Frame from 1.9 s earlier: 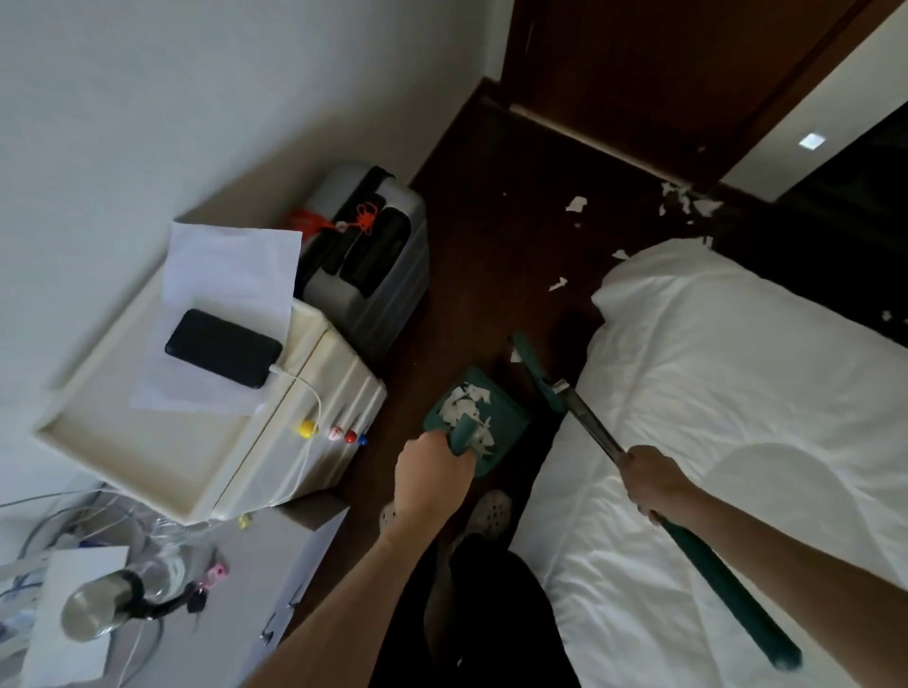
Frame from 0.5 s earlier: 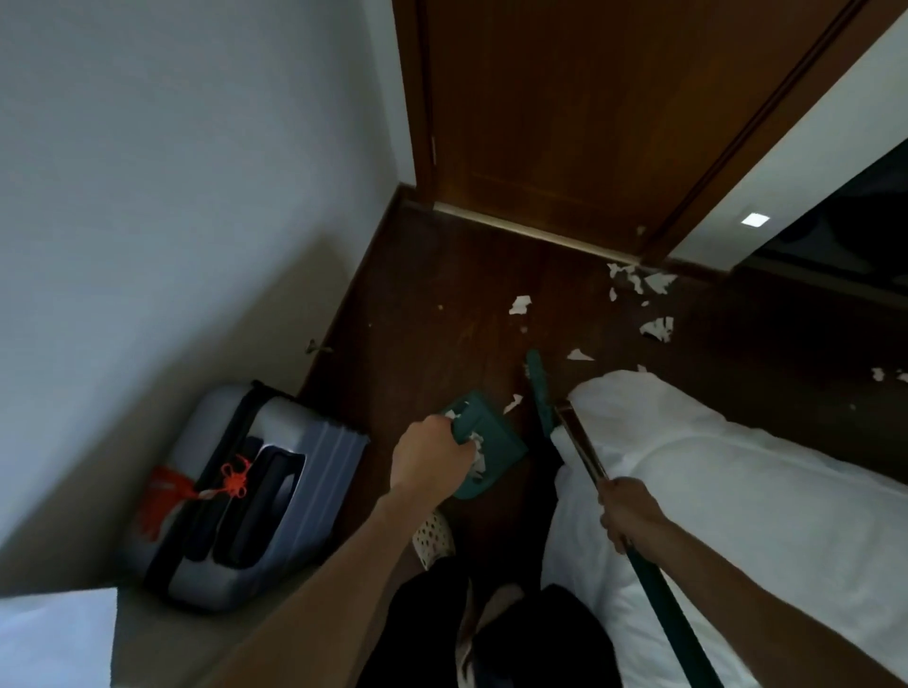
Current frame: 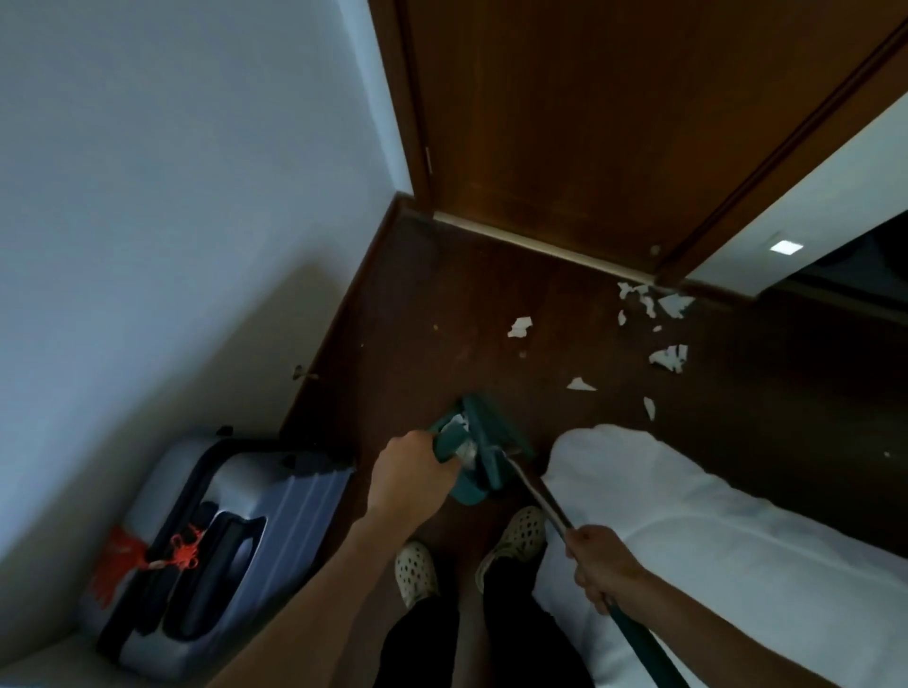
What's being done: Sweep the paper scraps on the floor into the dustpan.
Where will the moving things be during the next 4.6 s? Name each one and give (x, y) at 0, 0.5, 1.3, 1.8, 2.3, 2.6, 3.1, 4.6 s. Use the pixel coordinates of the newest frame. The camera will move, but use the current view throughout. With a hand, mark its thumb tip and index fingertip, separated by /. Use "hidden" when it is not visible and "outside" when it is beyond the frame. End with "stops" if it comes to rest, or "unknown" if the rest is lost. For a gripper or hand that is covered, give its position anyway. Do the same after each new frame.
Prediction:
green long-handled dustpan: (471, 457) (503, 329) (473, 211) (440, 214) (444, 224) (480, 220) (567, 245) (753, 251)
green broom with metal shaft: (553, 511) (608, 381) (565, 300) (555, 308) (491, 334) (535, 328) (640, 361) (785, 370)
pile of white paper scraps: (464, 443) (491, 328) (469, 208) (438, 209) (446, 221) (485, 217) (565, 241) (760, 248)
left hand: (456, 455)/(440, 474) (456, 327)/(442, 337) (404, 191)/(391, 188) (383, 199)/(377, 194) (411, 215)/(401, 207) (448, 213)/(438, 204) (544, 226)/(531, 227) (736, 224)/(731, 224)
right hand: (571, 532)/(574, 561) (625, 406)/(621, 426) (568, 311)/(562, 332) (556, 326)/(552, 347) (497, 351)/(489, 369) (547, 344)/(539, 365) (641, 383)/(630, 398) (795, 405)/(783, 409)

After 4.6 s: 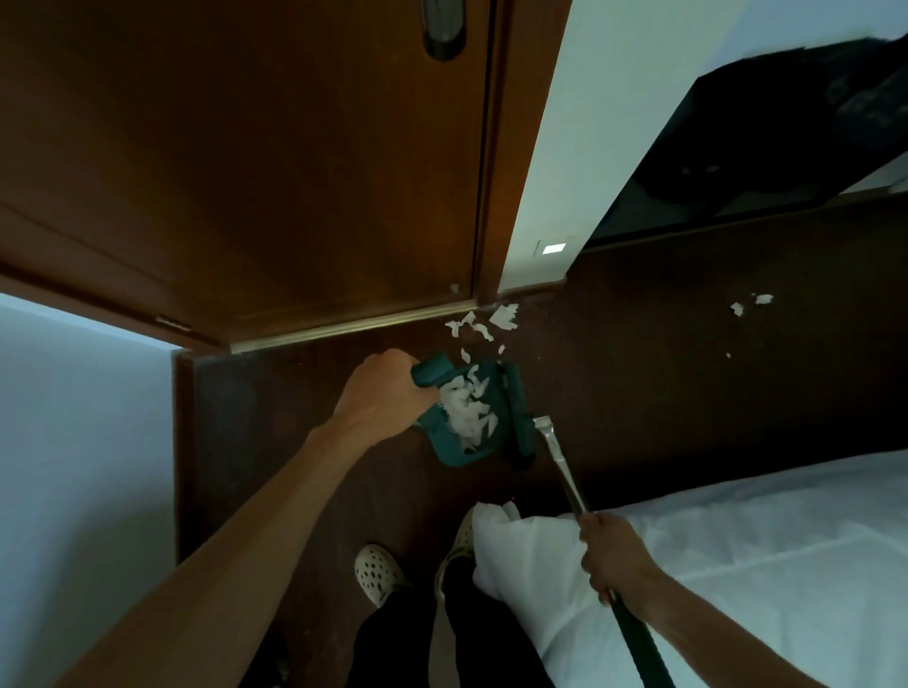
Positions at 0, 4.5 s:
green broom with metal shaft: (567, 482) (367, 415)
right hand: (589, 522)/(579, 539) (369, 441)/(375, 463)

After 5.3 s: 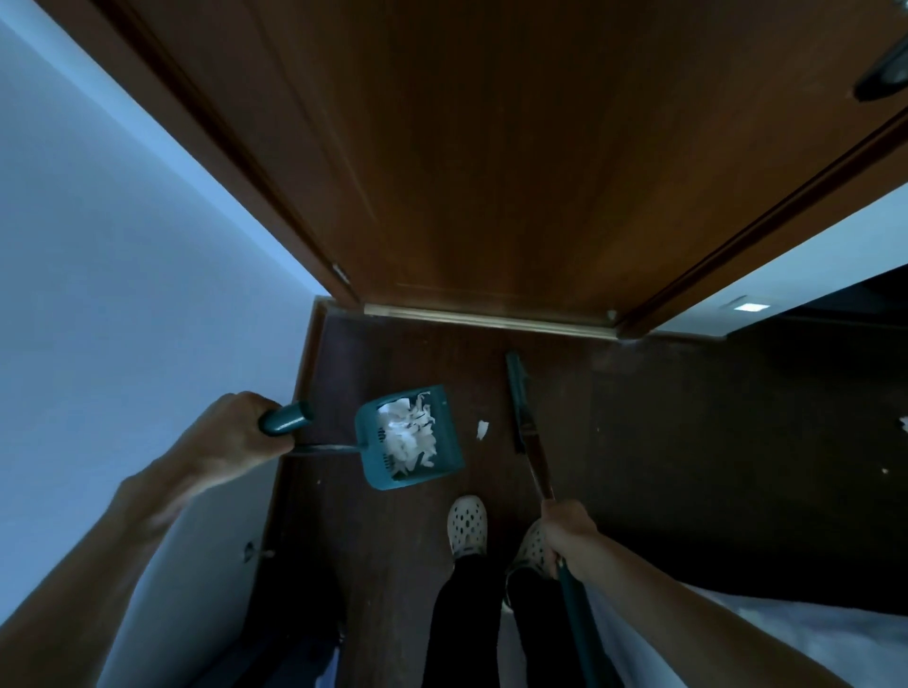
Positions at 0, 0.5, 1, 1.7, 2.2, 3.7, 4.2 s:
green long-handled dustpan: hidden (420, 430) (679, 409) outside outside outside outside
green broom with metal shaft: (537, 469) (508, 495) (769, 490) outside outside outside outside
pile of white paper scraps: hidden (426, 421) (692, 406) outside outside outside outside

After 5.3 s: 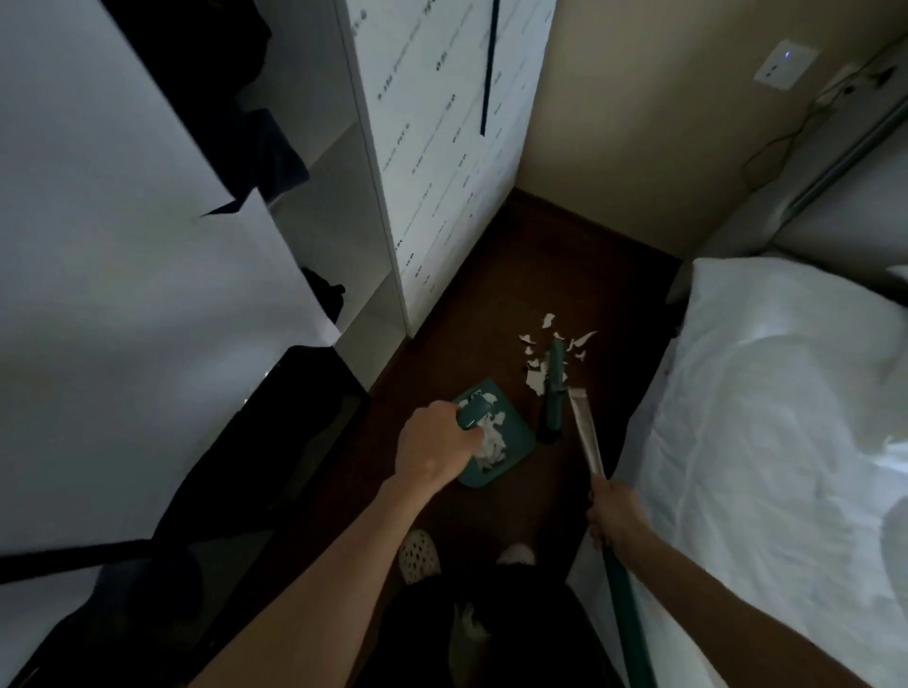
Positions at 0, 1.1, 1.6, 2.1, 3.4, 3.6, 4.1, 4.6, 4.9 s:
green long-handled dustpan: (490, 433) (599, 293) (589, 295) (540, 309) (511, 353) (506, 356) (467, 383) (453, 411) (451, 417)
green broom with metal shaft: (592, 454) (646, 347) (649, 325) (614, 312) (576, 380) (589, 365) (551, 376) (525, 395) (533, 375)
pile of white paper scraps: (490, 437) (602, 287) (590, 289) (539, 304) (513, 347) (508, 349) (467, 380) (452, 406) (453, 410)
left hand: (477, 429)/(469, 447) (582, 294)/(581, 304) (556, 306)/(560, 310) (513, 331)/(508, 333) (489, 345)/(479, 350) (472, 354)/(466, 362) (438, 388)/(430, 405) (433, 405)/(424, 421) (429, 429)/(427, 448)
right hand: (595, 474)/(587, 500) (660, 362)/(668, 370) (662, 340)/(670, 347) (630, 321)/(636, 338) (602, 399)/(606, 407) (608, 382)/(615, 389) (565, 388)/(572, 397) (541, 404)/(549, 421) (551, 385)/(560, 405)

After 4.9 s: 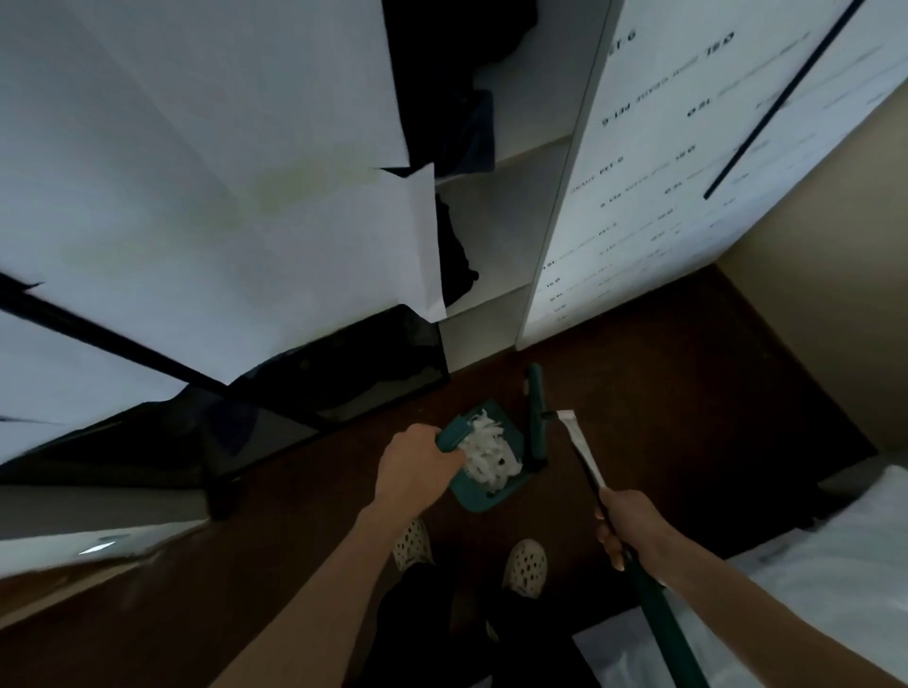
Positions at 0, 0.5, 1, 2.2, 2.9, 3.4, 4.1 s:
green long-handled dustpan: (484, 457) (409, 534) outside outside outside hidden hidden
green broom with metal shaft: (592, 471) (530, 477) (305, 620) outside outside hidden hidden
pile of white paper scraps: (490, 452) (413, 523) outside outside outside hidden hidden
left hand: (459, 453)/(445, 470) (377, 576)/(368, 600) outside outside outside unknown
right hand: (604, 493)/(600, 519) (542, 492)/(541, 516) (320, 613)/(308, 643) outside outside outside unknown

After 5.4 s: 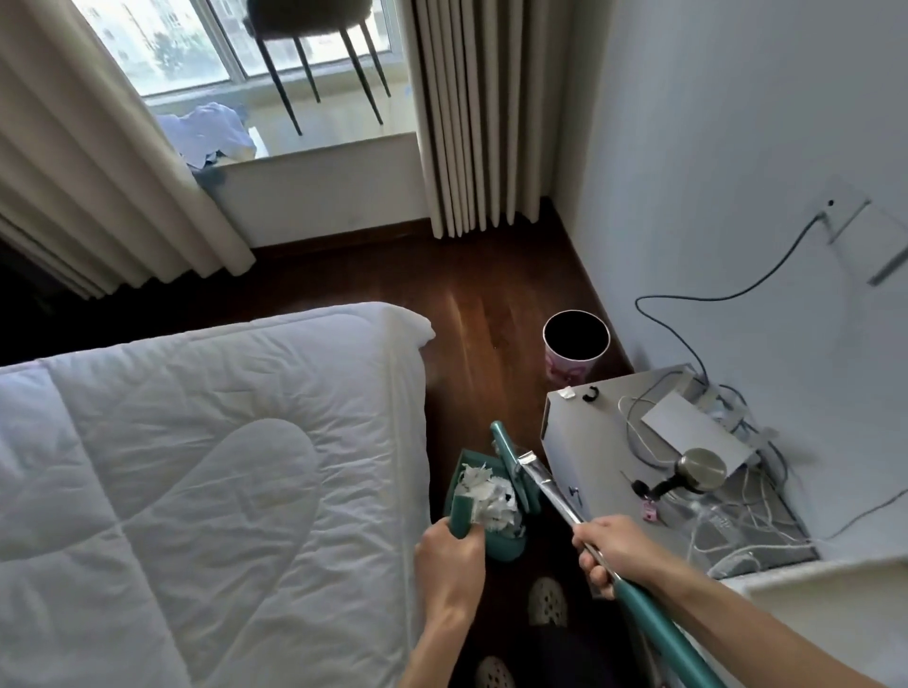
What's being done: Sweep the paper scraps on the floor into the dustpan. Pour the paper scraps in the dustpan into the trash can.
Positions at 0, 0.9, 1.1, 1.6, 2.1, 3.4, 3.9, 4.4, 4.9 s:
green long-handled dustpan: (484, 505) (470, 267) (457, 234) (463, 177) (482, 134) (508, 79) (507, 84) (523, 103) (541, 135)
green broom with metal shaft: (560, 506) (526, 282) (507, 257) (507, 206) (512, 168) (497, 190) (489, 212) (487, 228) (484, 250)
pile of white paper scraps: (488, 498) (473, 264) (461, 231) (466, 175) (485, 133) (510, 79) (507, 85) (522, 106) (540, 138)
left hand: (476, 519)/(481, 542) (449, 276)/(447, 280) (435, 242)/(431, 241) (445, 179)/(439, 176) (469, 133)/(464, 133) (516, 60)/(505, 58) (552, 64)/(545, 47) (596, 88)/(587, 74) (640, 121)/(630, 113)
right hand: (577, 542)/(576, 548) (526, 295)/(526, 291) (509, 270)/(506, 267) (506, 217)/(502, 211) (511, 177)/(505, 169) (495, 195)/(492, 191) (485, 217)/(485, 209) (484, 233)/(484, 226) (482, 251)/(482, 247)

